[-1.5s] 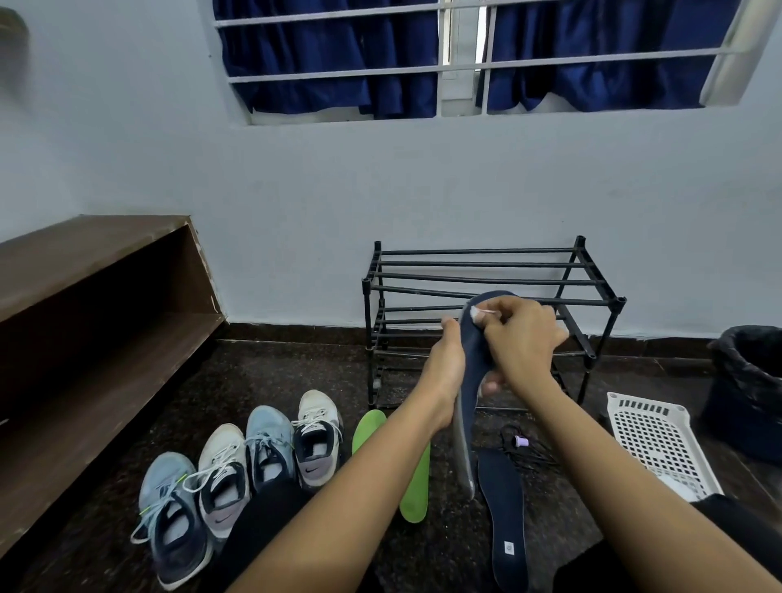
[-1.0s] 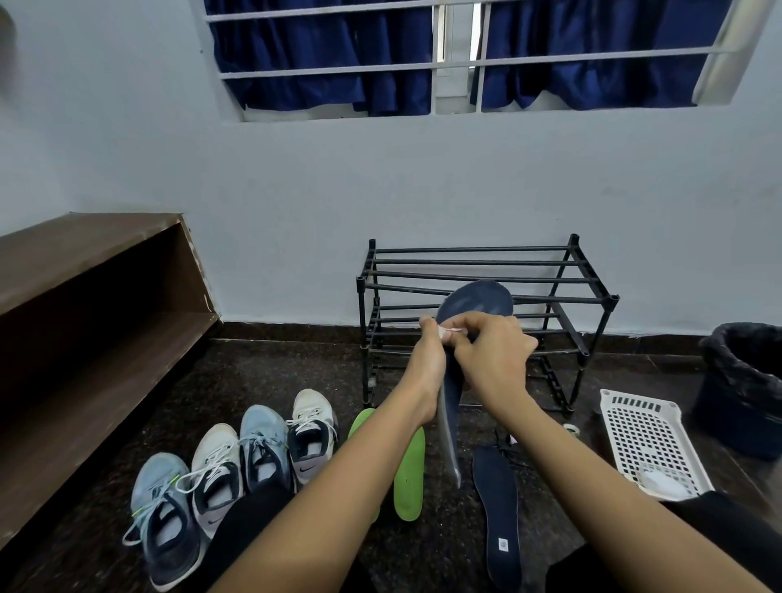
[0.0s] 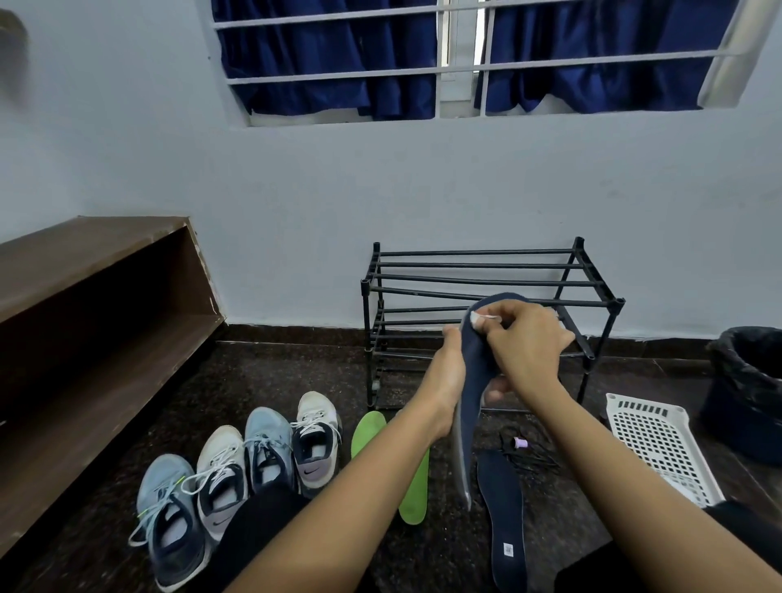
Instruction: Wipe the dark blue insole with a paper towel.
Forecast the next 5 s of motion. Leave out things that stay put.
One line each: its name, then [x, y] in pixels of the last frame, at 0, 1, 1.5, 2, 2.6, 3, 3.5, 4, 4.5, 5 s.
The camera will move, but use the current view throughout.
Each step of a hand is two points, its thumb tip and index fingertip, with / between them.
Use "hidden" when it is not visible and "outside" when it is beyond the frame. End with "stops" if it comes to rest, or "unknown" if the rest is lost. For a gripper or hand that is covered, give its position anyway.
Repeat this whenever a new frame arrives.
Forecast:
dark blue insole: [473, 384] [470, 397] [464, 391] [467, 396] [473, 410] [466, 393] [467, 391] [465, 389] [450, 382] [466, 391]
small white paper towel wad: [479, 319] [474, 319] [459, 330] [457, 333] [477, 315] [458, 329] [466, 320] [462, 320] [439, 337] [473, 318]
left hand: [455, 323]/[492, 346] [447, 317]/[490, 336] [441, 319]/[485, 341] [437, 321]/[483, 342] [453, 313]/[490, 343] [432, 319]/[484, 343] [436, 308]/[484, 332] [428, 306]/[480, 329] [413, 301]/[470, 336] [441, 306]/[469, 327]
right hand: [477, 312]/[476, 317] [474, 309]/[471, 309] [456, 323]/[456, 325] [455, 327]/[455, 329] [482, 307]/[478, 310] [455, 320]/[455, 325] [464, 315]/[463, 317] [459, 313]/[459, 316] [438, 333]/[433, 332] [478, 309]/[476, 307]

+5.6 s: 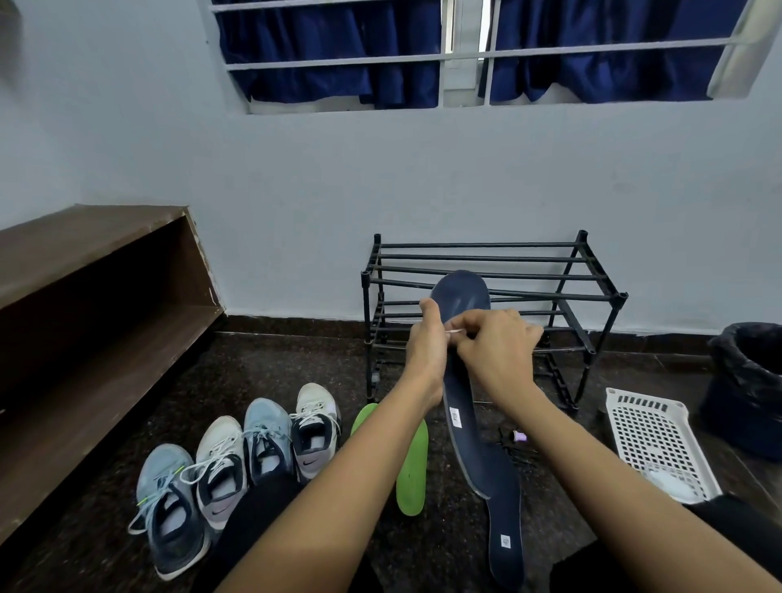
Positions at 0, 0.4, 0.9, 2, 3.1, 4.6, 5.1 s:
small white paper towel wad: [451, 333] [475, 303] [454, 326] [446, 339] [462, 321] [447, 349] [465, 328]
left hand: [429, 299]/[469, 325] [441, 303]/[468, 323] [438, 295]/[476, 319] [428, 301]/[469, 328] [447, 302]/[480, 321] [438, 305]/[468, 324] [443, 299]/[481, 321]
right hand: [459, 326]/[446, 323] [477, 294]/[476, 297] [461, 316]/[454, 314] [455, 335]/[441, 327] [463, 308]/[461, 308] [451, 342]/[434, 333] [467, 313]/[465, 312]

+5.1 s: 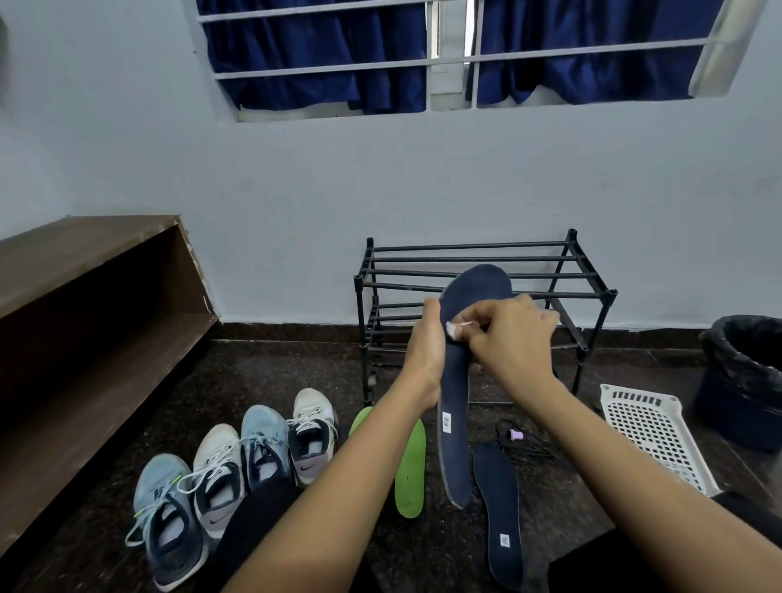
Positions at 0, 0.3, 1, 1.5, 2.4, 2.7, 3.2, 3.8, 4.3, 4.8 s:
dark blue insole: [456, 375] [457, 375] [439, 376] [432, 368] [441, 370] [425, 357] [434, 365] [430, 350] [423, 338] [424, 338]
small white paper towel wad: [455, 329] [467, 320] [447, 327] [426, 348] [451, 332] [421, 368] [439, 343] [442, 331] [443, 322] [449, 324]
left hand: [433, 301]/[471, 322] [437, 299]/[469, 319] [416, 295]/[443, 317] [400, 293]/[431, 311] [407, 294]/[435, 312] [396, 299]/[426, 312] [397, 301]/[427, 311] [403, 282]/[436, 299] [393, 273]/[452, 285] [386, 276]/[424, 277]
right hand: [457, 314]/[455, 313] [468, 307]/[464, 305] [454, 317]/[446, 312] [434, 335]/[423, 330] [470, 337]/[458, 330] [444, 384]/[427, 375] [440, 337]/[436, 336] [439, 327]/[438, 335] [435, 319]/[435, 323] [450, 323]/[447, 321]

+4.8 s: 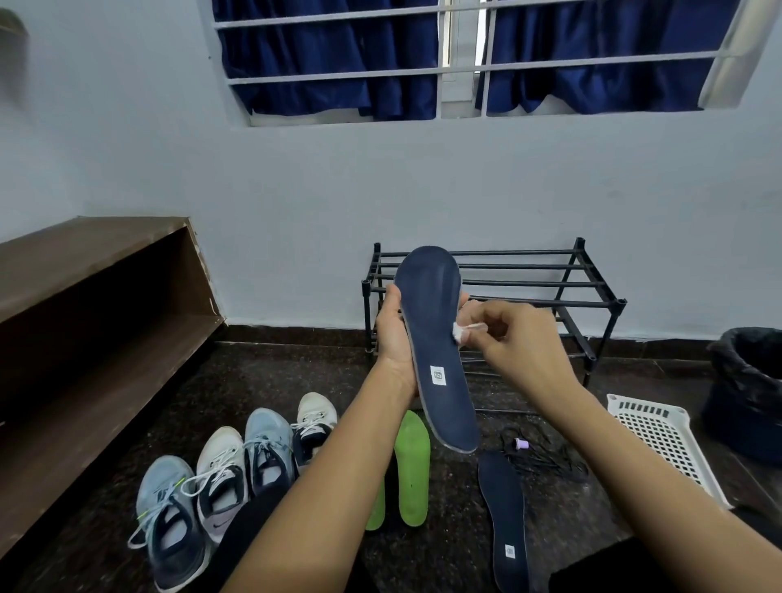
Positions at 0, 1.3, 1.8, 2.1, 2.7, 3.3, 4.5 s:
dark blue insole: [435, 345] [461, 354] [450, 347] [457, 352] [454, 350] [437, 346] [445, 346]
small white paper towel wad: [462, 331] [468, 317] [459, 326] [479, 311] [470, 316] [442, 342] [461, 338]
left hand: [398, 282]/[435, 284] [437, 293]/[491, 313] [428, 290]/[484, 310] [435, 290]/[488, 308] [430, 291]/[483, 311] [414, 287]/[469, 308] [416, 291]/[466, 306]
right hand: [462, 331]/[460, 328] [472, 315]/[469, 312] [462, 326]/[469, 327] [479, 307]/[483, 309] [473, 310]/[475, 312] [442, 339]/[444, 341] [461, 340]/[464, 339]

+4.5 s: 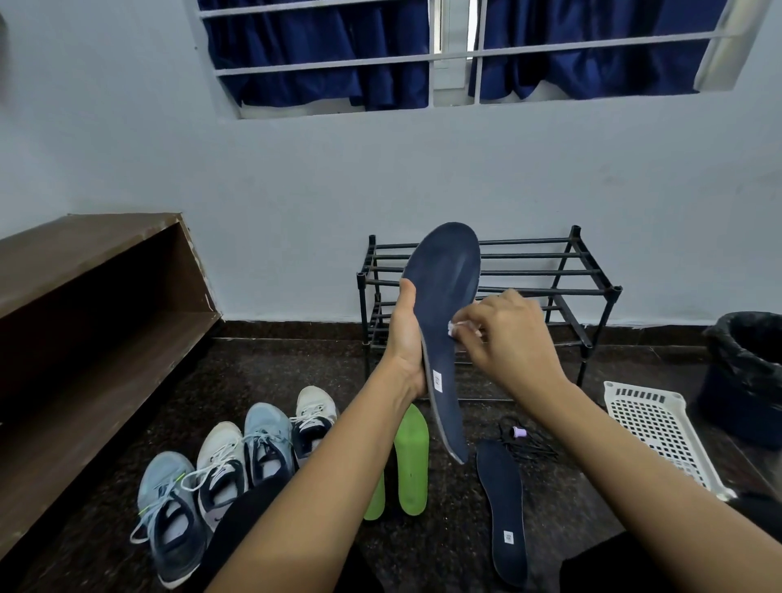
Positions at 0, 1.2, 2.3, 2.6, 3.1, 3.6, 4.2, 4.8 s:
dark blue insole: [439, 336] [454, 344] [449, 340] [443, 359] [448, 362] [460, 363] stops
small white paper towel wad: [455, 328] [483, 295] [486, 292] [462, 322] [470, 314] [486, 296] stops
left hand: [409, 281]/[460, 296] [437, 285]/[478, 302] [435, 280]/[472, 296] [435, 281]/[468, 299] [434, 280]/[474, 300] [441, 283]/[488, 307] [437, 282]/[483, 301] [437, 280]/[483, 301]
right hand: [455, 329]/[458, 329] [487, 291]/[484, 297] [489, 288]/[485, 291] [466, 317]/[462, 325] [473, 311]/[470, 315] [488, 290]/[486, 293] stops

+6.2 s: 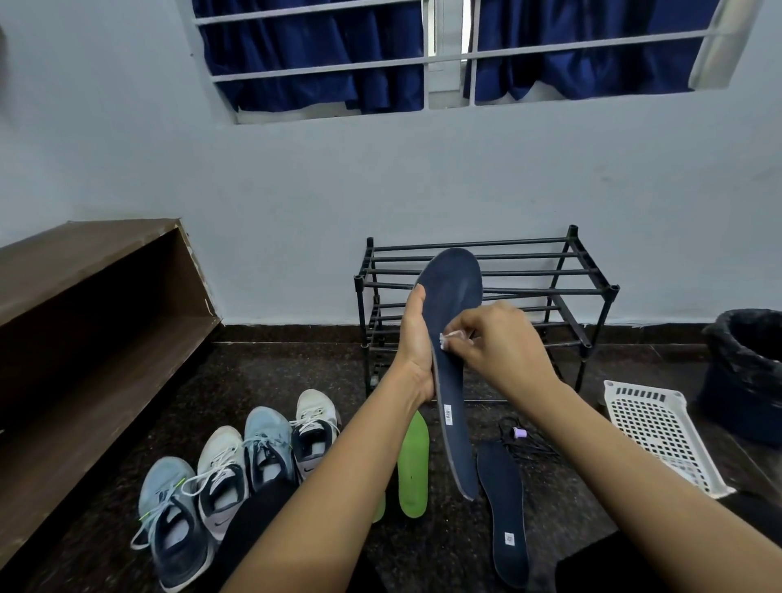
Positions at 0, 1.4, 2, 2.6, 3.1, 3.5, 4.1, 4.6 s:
dark blue insole: [448, 364] [464, 376] [443, 368] [456, 373] [449, 369] [451, 371] [458, 378] [472, 382]
small white paper towel wad: [447, 339] [491, 290] [439, 341] [476, 310] [468, 313] [459, 318] [469, 301] [482, 295]
left hand: [427, 285]/[476, 310] [444, 291]/[491, 310] [421, 287]/[468, 314] [439, 287]/[493, 304] [428, 279]/[478, 294] [427, 280]/[478, 300] [433, 290]/[485, 304] [454, 290]/[499, 304]
right hand: [444, 337]/[444, 332] [490, 287]/[488, 289] [438, 337]/[438, 338] [480, 308]/[475, 294] [466, 310]/[470, 307] [455, 311]/[464, 310] [473, 302]/[480, 303] [482, 286]/[491, 287]

